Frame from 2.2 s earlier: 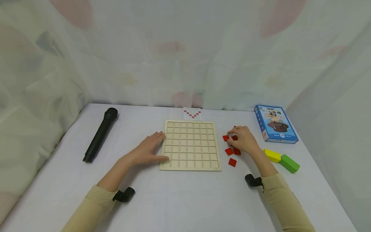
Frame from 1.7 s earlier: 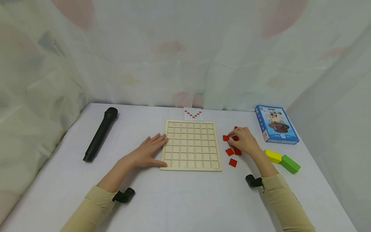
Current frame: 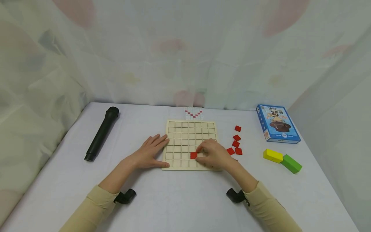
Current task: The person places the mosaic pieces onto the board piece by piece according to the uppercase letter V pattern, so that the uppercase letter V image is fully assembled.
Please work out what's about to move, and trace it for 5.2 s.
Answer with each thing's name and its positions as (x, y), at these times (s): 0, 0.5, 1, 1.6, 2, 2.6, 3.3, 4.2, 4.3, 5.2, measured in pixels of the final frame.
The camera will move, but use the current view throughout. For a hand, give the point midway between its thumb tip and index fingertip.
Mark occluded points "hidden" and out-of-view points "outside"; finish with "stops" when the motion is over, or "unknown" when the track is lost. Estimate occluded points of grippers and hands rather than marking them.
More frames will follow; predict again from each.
red square mosaic tile: (231, 151) (231, 151) (230, 151) (228, 150) (227, 149) (205, 147) (186, 148) stops
right hand: (193, 157) (195, 154) (224, 150) (227, 152) (226, 152) (203, 150) (183, 150) (208, 143) (216, 141) (227, 136)

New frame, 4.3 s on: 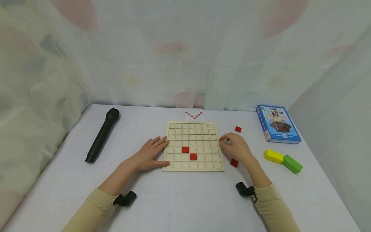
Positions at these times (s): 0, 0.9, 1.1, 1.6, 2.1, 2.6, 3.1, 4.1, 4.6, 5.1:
red square mosaic tile: (236, 138) (230, 136) (229, 136) (228, 137) (209, 137) (187, 141) (179, 142) stops
right hand: (216, 142) (227, 137) (227, 138) (225, 137) (207, 138) (183, 142) (175, 143) (212, 131) (231, 130) (229, 131)

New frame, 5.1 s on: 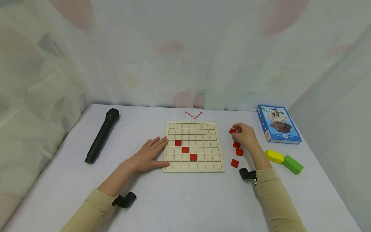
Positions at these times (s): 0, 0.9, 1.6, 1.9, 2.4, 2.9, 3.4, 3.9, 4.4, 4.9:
red square mosaic tile: (232, 131) (198, 134) (176, 137) (172, 137) stops
red square mosaic tile: (236, 145) (236, 145) (236, 145) (236, 145) (236, 145) (236, 145) (236, 144) (232, 143) (229, 142) (212, 145)
right hand: (229, 131) (194, 135) (172, 137) (168, 136) (169, 135) (200, 134) (228, 142) (228, 143) (225, 142) (209, 146)

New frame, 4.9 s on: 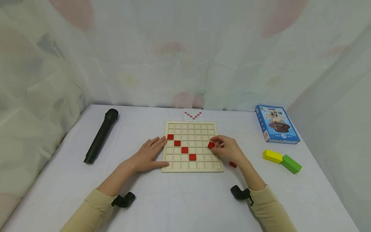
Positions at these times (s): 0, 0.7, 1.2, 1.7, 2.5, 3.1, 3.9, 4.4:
red square mosaic tile: (212, 145) (200, 149) stops
red square mosaic tile: (238, 152) (238, 152) (238, 152) (238, 152) (233, 149) (217, 144) (207, 143) (206, 143)
right hand: (208, 146) (196, 150) (208, 147) (233, 152) (229, 149) (212, 145) (202, 143) (206, 142)

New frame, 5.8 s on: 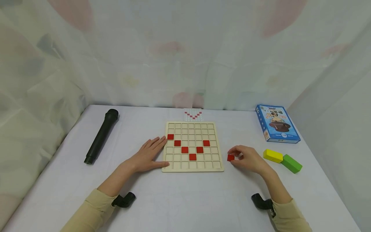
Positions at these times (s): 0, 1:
red square mosaic tile: (231, 157) (218, 140)
right hand: (226, 159) (213, 141)

